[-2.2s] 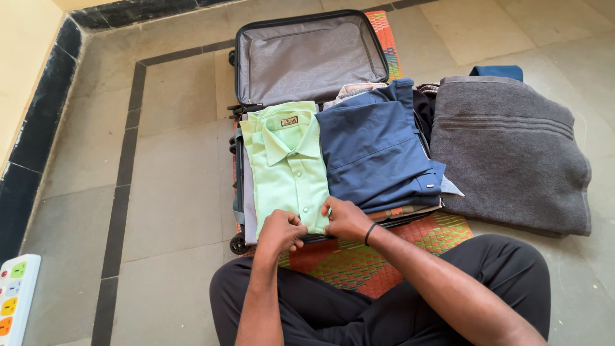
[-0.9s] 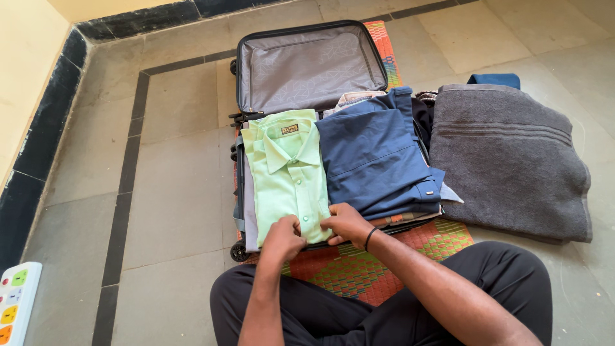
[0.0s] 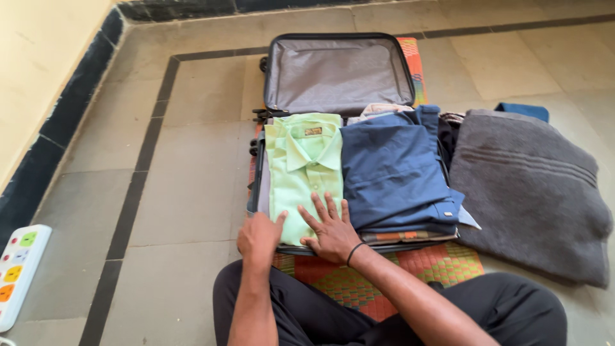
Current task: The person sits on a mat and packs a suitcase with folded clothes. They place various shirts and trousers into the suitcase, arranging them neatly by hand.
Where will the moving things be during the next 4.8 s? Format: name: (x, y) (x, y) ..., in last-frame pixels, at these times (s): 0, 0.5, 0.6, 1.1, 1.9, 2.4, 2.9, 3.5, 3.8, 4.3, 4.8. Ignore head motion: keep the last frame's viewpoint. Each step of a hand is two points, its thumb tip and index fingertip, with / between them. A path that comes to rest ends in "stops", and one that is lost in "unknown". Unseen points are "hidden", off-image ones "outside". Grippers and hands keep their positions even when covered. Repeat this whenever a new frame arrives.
light green folded shirt: (305, 179) (305, 176) (304, 174) (323, 165) (306, 178) (309, 151) (308, 172) (306, 170) (305, 169) (306, 170) (306, 156)
light grey folded trousers: (263, 190) (263, 190) (263, 190) (263, 190) (263, 190) (305, 175) (269, 186) (269, 191) (269, 189) (268, 190) (292, 196)
left hand: (287, 213)/(268, 226) (290, 213)/(280, 227) (290, 208)/(287, 219) (265, 196)/(262, 201) (277, 217)/(267, 216) (258, 200)/(259, 204) (268, 219)/(266, 218) (268, 225)/(264, 226) (270, 228)/(266, 227) (270, 220)/(266, 217) (265, 203)/(270, 203)
right hand: (301, 239)/(300, 203) (298, 240)/(300, 202) (296, 236)/(301, 197) (350, 183)/(344, 181) (293, 251)/(298, 208) (325, 197)/(325, 184) (311, 241)/(297, 204) (312, 240)/(300, 201) (313, 235)/(304, 202) (309, 234)/(312, 221) (315, 209)/(318, 196)

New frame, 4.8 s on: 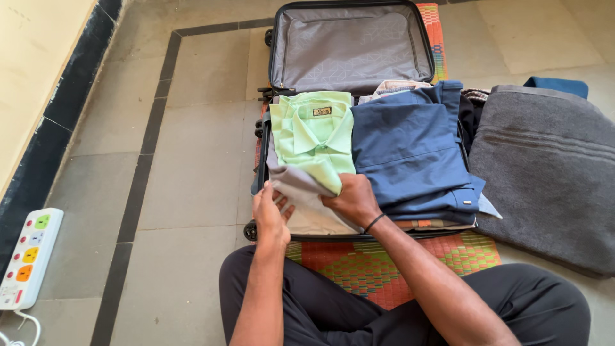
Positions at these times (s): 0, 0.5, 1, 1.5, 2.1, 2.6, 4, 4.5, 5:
light green folded shirt: (312, 139) (316, 164) (320, 165) (330, 150) (412, 127) (467, 105) stops
light grey folded trousers: (296, 183) (270, 172) (270, 172) (270, 172) (270, 172) (270, 172) (312, 148) (302, 178) (412, 124)
left hand: (268, 188)/(273, 188) (272, 185)/(269, 184) (305, 204)/(288, 198) (296, 174)/(306, 161) (383, 183)/(385, 167) (354, 189)/(342, 179) (274, 185)/(273, 177) (305, 158)/(323, 146) (349, 128)/(372, 123)
right hand: (320, 197)/(324, 183) (311, 219)/(309, 197) (318, 207)/(320, 187) (365, 181)/(341, 186) (416, 115)/(383, 122) (463, 126)/(467, 117) (324, 190)/(313, 172) (335, 216)/(302, 202) (479, 230)/(463, 203)

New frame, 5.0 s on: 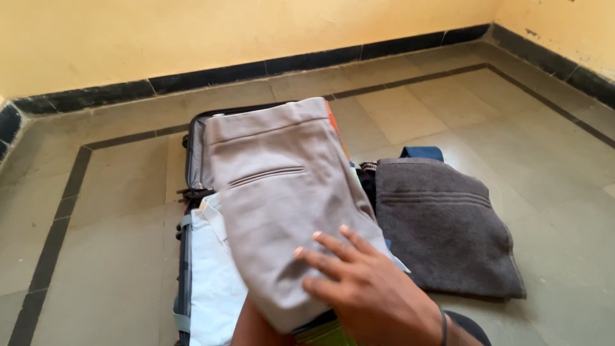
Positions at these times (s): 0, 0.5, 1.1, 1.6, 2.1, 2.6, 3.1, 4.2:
light grey folded trousers: (288, 207) (325, 226) (319, 226) stops
pale blue folded shirt: (215, 269) (215, 269) (215, 269) (215, 269) (215, 269) (215, 269) (222, 262) (198, 258)
left hand: (244, 219)/(266, 208) (269, 212)/(295, 213) (288, 287)/(291, 287) (293, 290)/(296, 287) (238, 304)/(224, 302) (239, 332)/(228, 318) (231, 321)/(236, 310) (193, 296)/(185, 289)
right hand: (331, 303)/(310, 283) (328, 299)/(334, 269) (332, 228)/(351, 186) (351, 214)/(348, 192) (285, 247)/(283, 212) (289, 249)/(285, 216) (289, 250)/(285, 218) (248, 265)/(224, 277)

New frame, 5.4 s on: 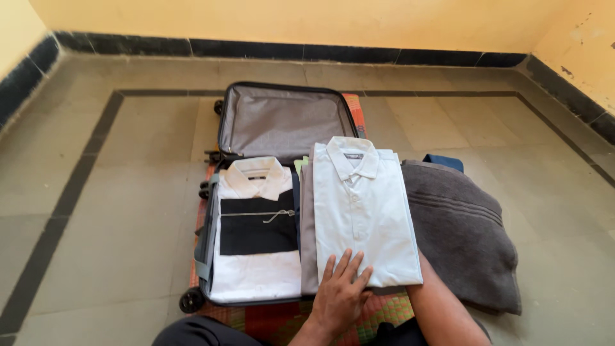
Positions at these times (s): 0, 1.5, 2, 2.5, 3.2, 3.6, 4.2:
left hand: (370, 293)/(368, 269) (249, 258)/(242, 245) (297, 288)/(283, 274) (298, 289)/(285, 272) (271, 254)/(257, 245) (257, 243)/(237, 230) (258, 248)/(230, 233)
right hand: (391, 186)/(361, 181) (322, 216)/(327, 188) stops

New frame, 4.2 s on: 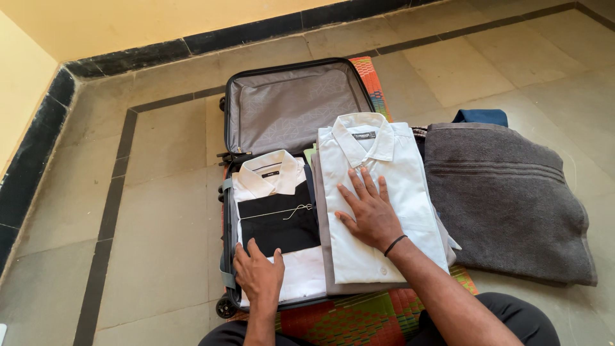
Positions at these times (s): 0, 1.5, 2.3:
left hand: (279, 252)/(249, 240) (276, 265)/(248, 263) (318, 262)/(292, 240)

